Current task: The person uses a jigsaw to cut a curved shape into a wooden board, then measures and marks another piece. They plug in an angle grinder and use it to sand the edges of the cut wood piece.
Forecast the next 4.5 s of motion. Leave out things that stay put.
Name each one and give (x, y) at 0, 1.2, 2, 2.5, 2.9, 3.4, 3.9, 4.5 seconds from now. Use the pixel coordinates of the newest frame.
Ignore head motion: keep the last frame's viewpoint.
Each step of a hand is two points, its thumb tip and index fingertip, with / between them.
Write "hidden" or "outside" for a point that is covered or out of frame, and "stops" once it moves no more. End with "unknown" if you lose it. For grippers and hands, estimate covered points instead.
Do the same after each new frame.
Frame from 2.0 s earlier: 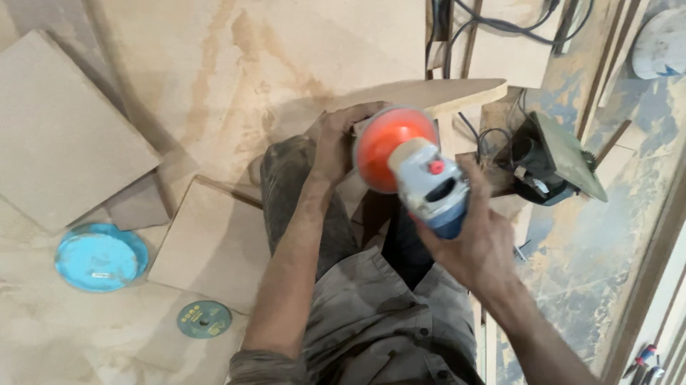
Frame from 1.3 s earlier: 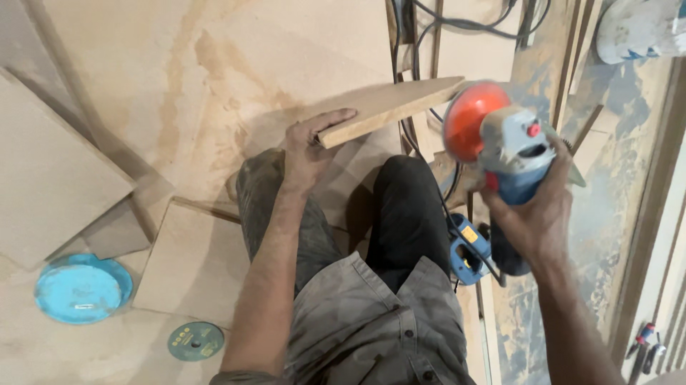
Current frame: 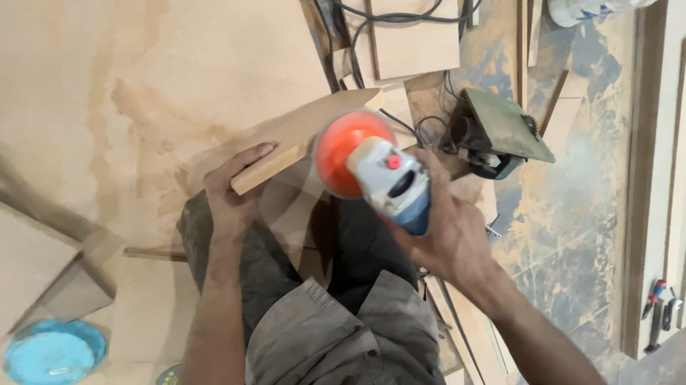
blue angle grinder with orange disc: (394, 188) (335, 225) (455, 171) (360, 212) (468, 167) (362, 212) (405, 178) (396, 196)
wooden board with rounded corner: (300, 137) (306, 133) (286, 145) (272, 147) (288, 149) (316, 120) (290, 140) (289, 140)
left hand: (271, 166)/(267, 146) (254, 162)/(267, 147) (254, 177)/(243, 151) (247, 186)/(242, 162) (251, 187)/(244, 163) (275, 165)/(274, 139) (257, 170)/(256, 146) (255, 171)/(252, 148)
right hand: (399, 222)/(433, 151) (339, 262)/(373, 219) (433, 195)/(458, 170) (375, 248)/(407, 194) (441, 191)/(468, 166) (362, 251)/(395, 208) (397, 221)/(429, 182) (405, 236)/(433, 184)

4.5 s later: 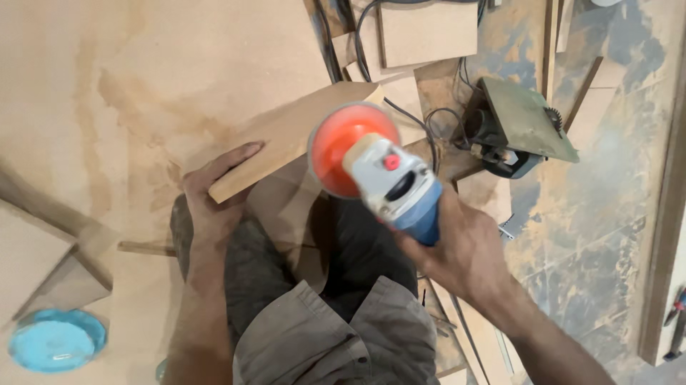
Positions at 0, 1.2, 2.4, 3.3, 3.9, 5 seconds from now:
blue angle grinder with orange disc: (399, 192) (307, 247) (471, 171) (405, 205) (506, 199) (549, 226)
wooden board with rounded corner: (292, 137) (293, 133) (300, 139) (302, 124) (349, 130) (310, 134)
left hand: (259, 168)/(254, 146) (238, 168)/(256, 153) (259, 177)/(256, 152) (269, 171)/(276, 136) (343, 165)/(339, 115) (239, 80)/(241, 55)
right hand: (408, 233)/(438, 181) (332, 284)/(346, 222) (456, 207)/(476, 171) (414, 241)/(447, 186) (496, 211)/(490, 202) (543, 231)/(530, 220)

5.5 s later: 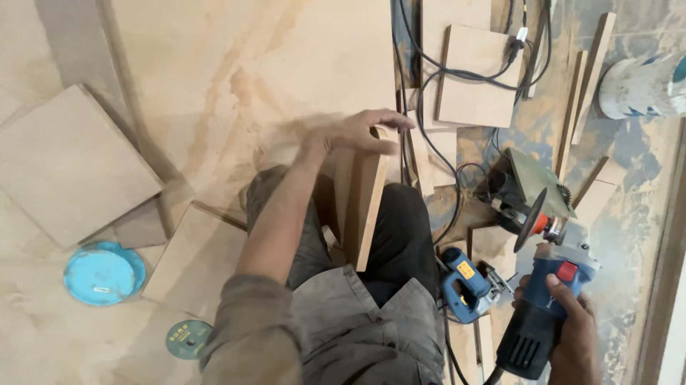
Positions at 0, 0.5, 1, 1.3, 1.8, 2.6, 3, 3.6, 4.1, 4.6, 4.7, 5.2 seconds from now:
blue angle grinder with orange disc: (553, 280) (543, 268) (533, 235) (504, 211) (404, 185) (524, 172) (454, 204) (516, 191) (478, 199) (373, 192) (367, 193) (497, 179)
wooden board with rounded corner: (364, 198) (356, 171) (381, 131) (382, 125) (404, 119) (374, 132) (371, 145) (371, 146) (386, 126) (386, 120) (377, 126) (365, 146)
left hand: (399, 153)/(412, 132) (353, 204)/(348, 171) (354, 142)/(347, 114) (347, 142)/(343, 119) (337, 148)/(340, 125) (337, 154)/(333, 135) (339, 161)/(336, 141) (326, 169)/(326, 151) (344, 147)/(345, 123) (309, 137)/(324, 135) (308, 146)/(320, 141) (326, 166)/(328, 148)
right hand: (551, 280)/(538, 272) (536, 268)/(524, 262) (512, 253)/(522, 241) (477, 237)/(506, 212) (395, 221)/(428, 190) (501, 195)/(527, 182) (454, 240)/(486, 213) (499, 208)/(505, 194) (459, 231)/(489, 202) (381, 230)/(412, 187) (379, 232)/(406, 184) (478, 211)/(511, 187)

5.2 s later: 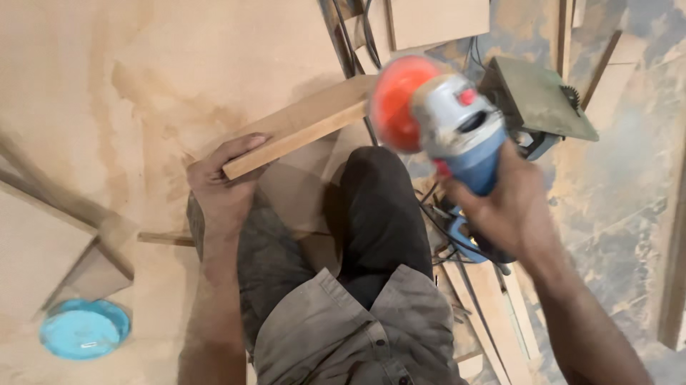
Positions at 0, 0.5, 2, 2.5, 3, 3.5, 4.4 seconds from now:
blue angle grinder with orange disc: (463, 139) (442, 171) (504, 151) (444, 149) (509, 144) (566, 225) (576, 237)
wooden board with rounded corner: (305, 126) (311, 109) (331, 102) (349, 89) (376, 73) (365, 114) (323, 141)
left hand: (266, 159)/(260, 138) (271, 142)/(262, 121) (297, 141)/(285, 105) (316, 99)/(332, 81) (342, 93)/(349, 73) (326, 137)/(309, 113) (276, 70)/(259, 74)
right hand: (445, 181)/(481, 145) (431, 215)/(462, 181) (483, 185)/(506, 157) (450, 192)/(484, 156) (500, 159)/(495, 151) (550, 235)/(548, 221) (568, 241)/(555, 221)

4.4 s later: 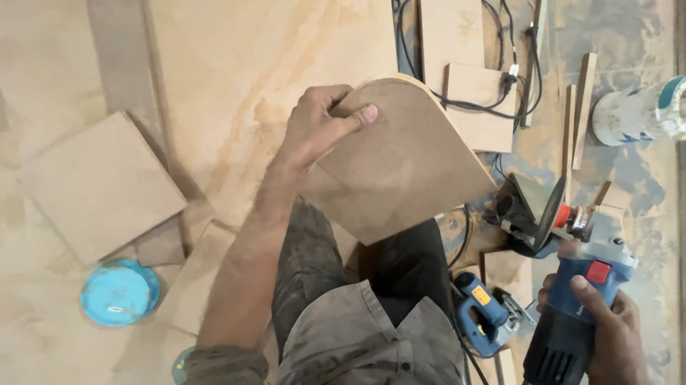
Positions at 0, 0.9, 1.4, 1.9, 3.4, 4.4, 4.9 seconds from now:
blue angle grinder with orange disc: (584, 283) (608, 333) (595, 338) (592, 340) (411, 198) (503, 183) (480, 192)
wooden board with rounded corner: (394, 166) (431, 203) (444, 218) (432, 193) (369, 136) (376, 141) (388, 134)
left hand: (377, 113)/(359, 117) (455, 155)/(425, 144) (441, 174)/(432, 156) (441, 162)/(422, 140) (333, 163)/(335, 146) (333, 164)/(331, 147) (366, 146)/(364, 135)
right hand: (577, 284)/(565, 272) (604, 333)/(583, 325) (589, 339)/(570, 331) (587, 339)/(567, 333) (402, 230)/(435, 200) (483, 201)/(503, 189) (464, 219)/(498, 190)

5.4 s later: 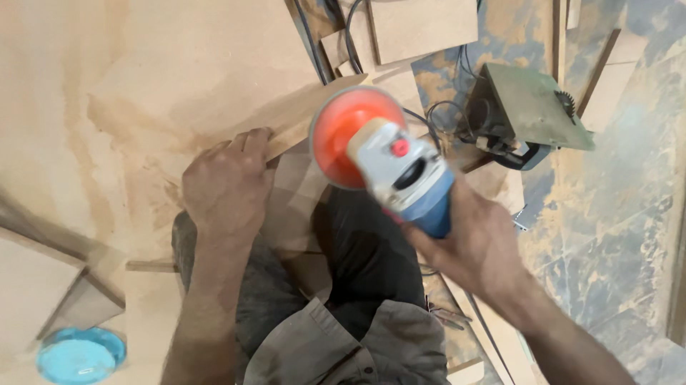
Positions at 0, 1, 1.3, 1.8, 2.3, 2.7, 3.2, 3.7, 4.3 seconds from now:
blue angle grinder with orange disc: (405, 180) (422, 153) (458, 137) (410, 160) (445, 147) (441, 160) (424, 141) (494, 192) (485, 220)
wooden board with rounded corner: (289, 124) (291, 110) (293, 107) (290, 106) (299, 105) (295, 98) (305, 90) (250, 109) (229, 173)
left hand: (267, 155)/(263, 140) (284, 132)/(280, 114) (288, 135)/(280, 113) (286, 134)/(281, 106) (286, 128)/(286, 100) (308, 113)/(303, 89) (308, 119)/(315, 80) (255, 189)/(219, 181) (245, 153)/(279, 135)
right hand: (411, 226)/(442, 162) (421, 204)/(453, 145) (444, 157)/(446, 138) (418, 204)/(448, 145) (438, 157)/(434, 151) (431, 196)/(439, 161) (419, 149)/(412, 143) (491, 197)/(479, 189) (484, 232)/(472, 216)

